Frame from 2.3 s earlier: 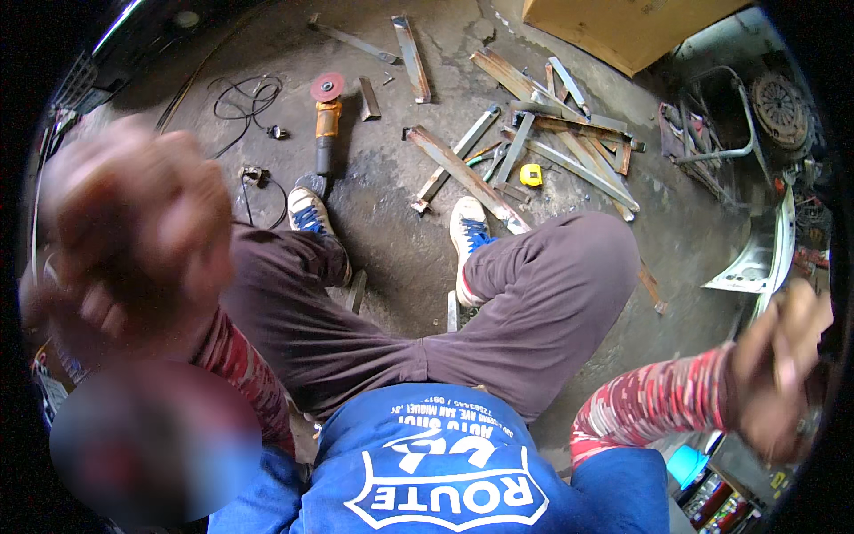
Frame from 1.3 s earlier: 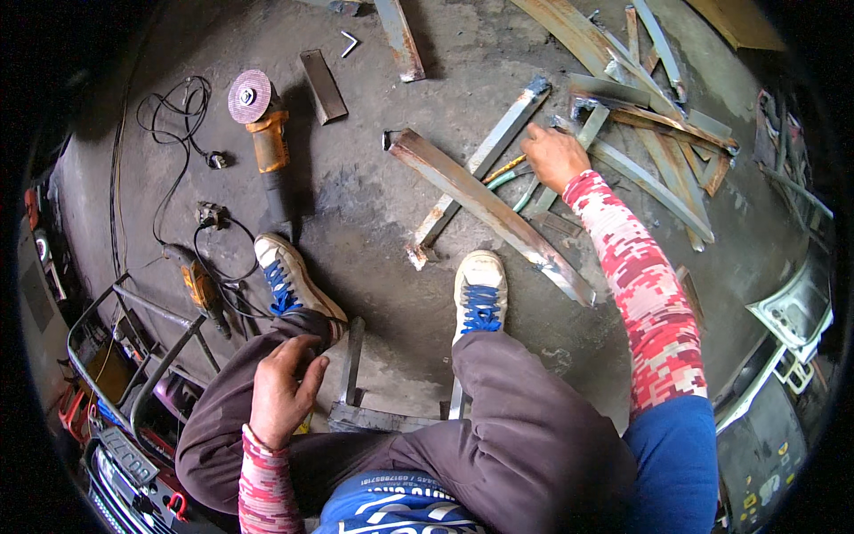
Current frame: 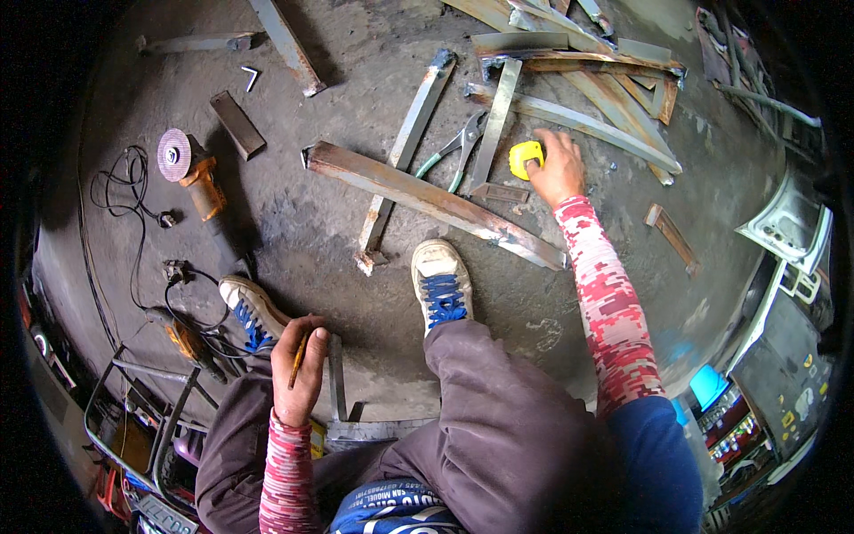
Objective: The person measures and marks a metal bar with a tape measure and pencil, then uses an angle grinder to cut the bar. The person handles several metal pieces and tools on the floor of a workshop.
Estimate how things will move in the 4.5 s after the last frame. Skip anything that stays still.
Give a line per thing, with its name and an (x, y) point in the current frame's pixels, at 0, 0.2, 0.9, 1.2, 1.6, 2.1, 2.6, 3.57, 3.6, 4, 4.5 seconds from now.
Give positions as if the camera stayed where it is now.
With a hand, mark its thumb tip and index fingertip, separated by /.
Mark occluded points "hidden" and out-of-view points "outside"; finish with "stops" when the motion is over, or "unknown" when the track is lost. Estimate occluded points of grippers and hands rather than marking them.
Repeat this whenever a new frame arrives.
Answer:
yellow tape measure: (526, 159) (517, 162) (521, 151) (521, 150) (407, 261) (165, 461) (139, 463) (142, 464) (142, 464) (143, 465) (139, 472)
orange pencil: (298, 359) (324, 353) (350, 290) (346, 296) (371, 245) hidden hidden hidden hidden hidden hidden
steel try square: (494, 131) (494, 131) (494, 131) (494, 131) (494, 131) (412, 150) (483, 110) stops
long rusty angle bar with weld mark: (434, 202) (434, 202) (434, 202) (434, 202) (434, 202) (434, 202) (424, 195) (420, 196) (421, 196) (402, 203) (453, 125)
left hand: (322, 328)/(324, 323) (344, 322)/(346, 317) (356, 276)/(367, 259) (355, 280)/(362, 271) (380, 241)/(399, 250) (124, 449)/(135, 428) (96, 459)/(111, 441) (100, 458)/(115, 438) (99, 457)/(115, 437) (99, 463)/(114, 443) (97, 465)/(111, 445)
right hand: (534, 159)/(540, 131) (525, 177)/(522, 137) (529, 180)/(539, 170) (524, 164)/(529, 135) (411, 277)/(417, 237) (463, 174)/(454, 146) (437, 199)/(445, 163) (411, 207)/(426, 181) (410, 207)/(424, 181) (395, 208)/(403, 186) (468, 149)/(476, 134)

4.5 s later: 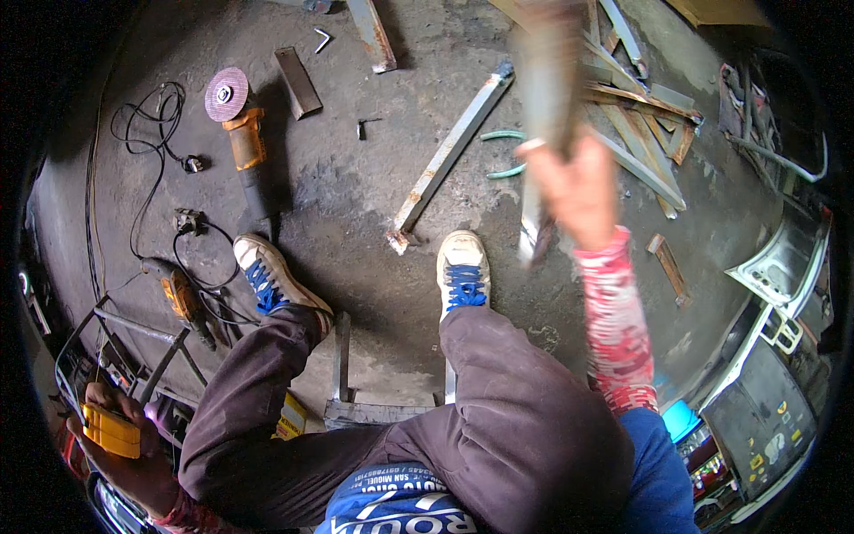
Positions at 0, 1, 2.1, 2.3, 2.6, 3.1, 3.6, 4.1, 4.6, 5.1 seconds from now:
yellow tape measure: (112, 431) (110, 423) (86, 455) hidden hidden (100, 490) (94, 479) (81, 432) (77, 426) (76, 402)
steel try square: (533, 124) (533, 124) (533, 124) (533, 124) (533, 124) (533, 124) (528, 93) (545, 126) (561, 161) hidden
long rusty angle bar with weld mark: (548, 127) (452, 195) (456, 159) stops
green-handled pliers: (507, 152) (507, 152) (507, 152) (507, 152) (507, 152) (507, 152) (507, 152) (522, 155) (542, 153) (602, 174)
right hand: (536, 151)/(539, 141) (529, 219)/(492, 220) (575, 256)/(546, 256) (608, 323)/(582, 308) (625, 380)/(610, 357) (677, 320)/(671, 303) (525, 146)/(521, 136) (530, 154)/(537, 137) (590, 159)/(600, 144) (604, 181)/(626, 162)

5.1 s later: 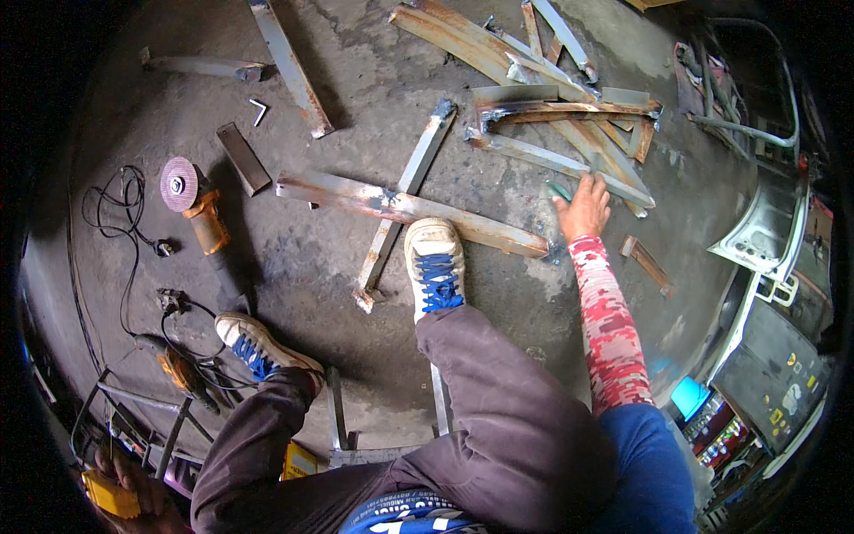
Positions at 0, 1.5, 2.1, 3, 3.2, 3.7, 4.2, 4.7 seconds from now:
yellow tape measure: (112, 495) (504, 462) outside outside outside outside outside (236, 308)
orange pencil: hidden outside outside outside outside outside outside (219, 288)
right hand: (564, 198)/(584, 174) (527, 499)/(451, 431) outside outside outside outside outside (573, 229)/(566, 233)

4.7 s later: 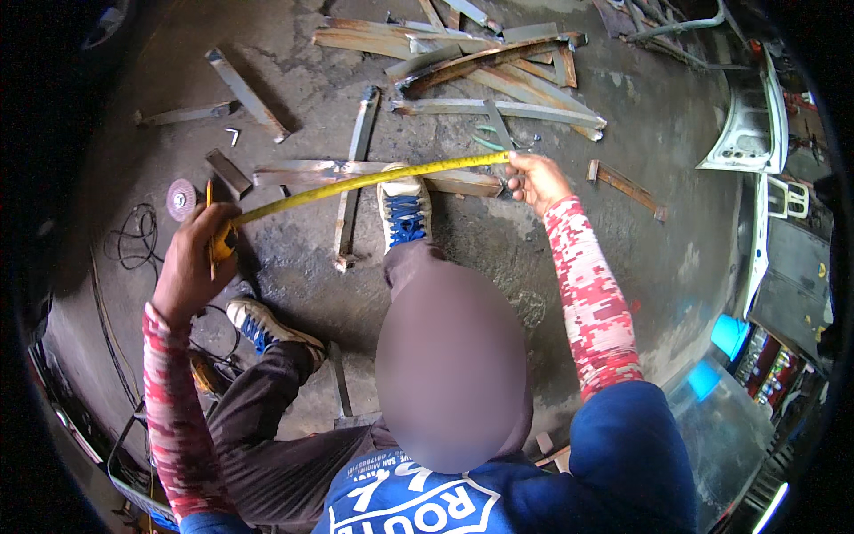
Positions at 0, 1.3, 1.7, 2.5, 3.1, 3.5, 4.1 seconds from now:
yellow tape measure: (223, 242) (244, 174) (246, 179) (251, 174) (247, 171) (244, 173) (240, 175)
orange pencil: (211, 227) (241, 160) (243, 167) (248, 166) (239, 172) (232, 176) (294, 185)
left hand: (226, 257)/(234, 211) (240, 181)/(254, 157) (239, 188)/(256, 160) (253, 184)/(256, 160) (253, 158)/(249, 150) (253, 152)/(258, 149) (314, 185)/(313, 183)
right hand: (512, 151)/(510, 159) (387, 157)/(390, 154) (378, 165)/(381, 163) stops

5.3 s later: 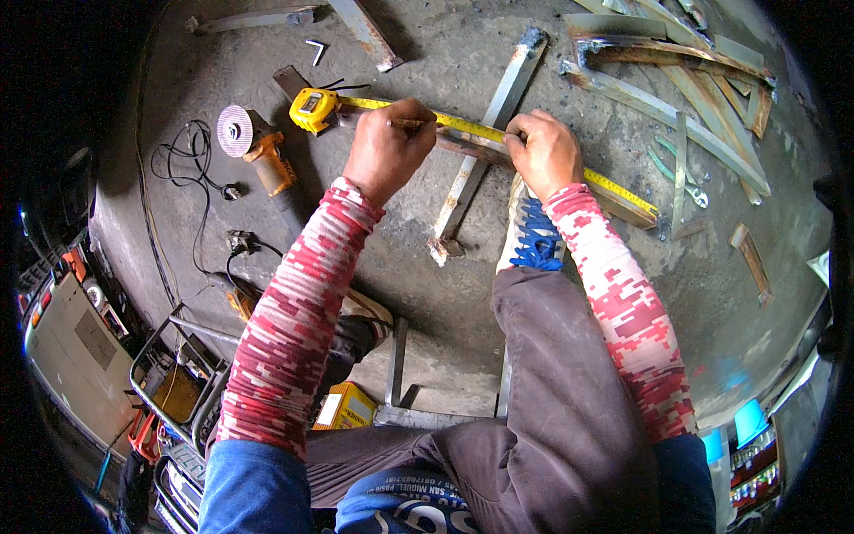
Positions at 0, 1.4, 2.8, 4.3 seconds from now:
yellow tape measure: (314, 109) (313, 109) (314, 115) (460, 94)
orange pencil: (411, 123) (406, 116) (343, 130) (432, 173)
left hand: (431, 130)/(428, 122) (429, 126)/(425, 121) (337, 122)/(321, 112) (439, 181)/(426, 173)
right hand: (512, 136)/(513, 133) (511, 133)/(513, 132) (544, 139)/(549, 133) (597, 179)/(590, 153)

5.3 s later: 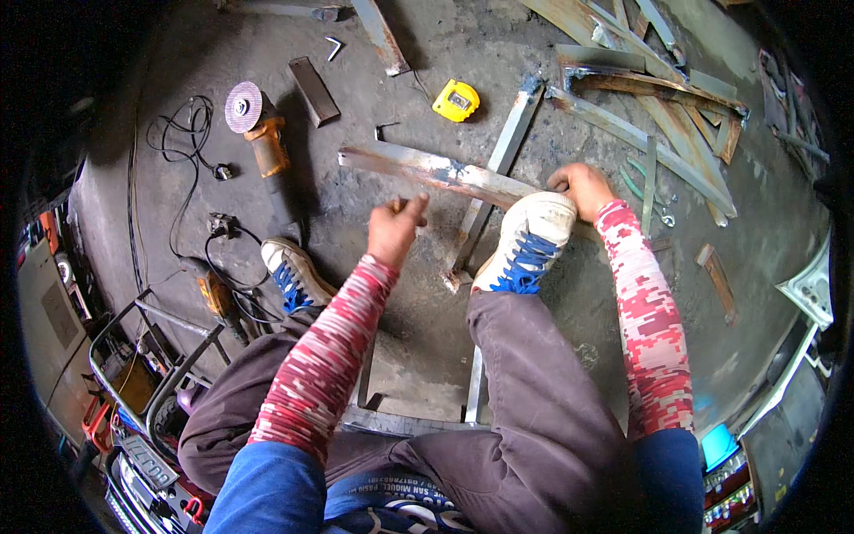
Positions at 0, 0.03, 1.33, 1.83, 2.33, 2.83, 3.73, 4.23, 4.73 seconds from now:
yellow tape measure: (456, 101) (456, 101) (458, 88) (525, 36) stops
orange pencil: (398, 203) (392, 198) hidden hidden (386, 301) (354, 259) (362, 212) stops
steel try square: (650, 190) (650, 190) (641, 182) (624, 154) (504, 172) (389, 200) (401, 188) stops
long rusty angle bar with weld mark: (478, 183) (477, 182) (445, 175) stops
left hand: (431, 202)/(421, 212) (426, 193)/(419, 204) (473, 108)/(438, 93) (485, 129)/(480, 135) (387, 285)/(391, 231) (372, 264)/(369, 276) (383, 218)/(382, 227) (379, 217)/(381, 225) (375, 216)/(376, 224)
right hand: (550, 196)/(551, 183) (550, 197)/(550, 186) (634, 213)/(649, 207) (608, 161)/(604, 162) (429, 273)/(429, 269) (459, 158)/(458, 153) (447, 149)/(447, 145) (446, 147)/(445, 142) (439, 148)/(442, 143)

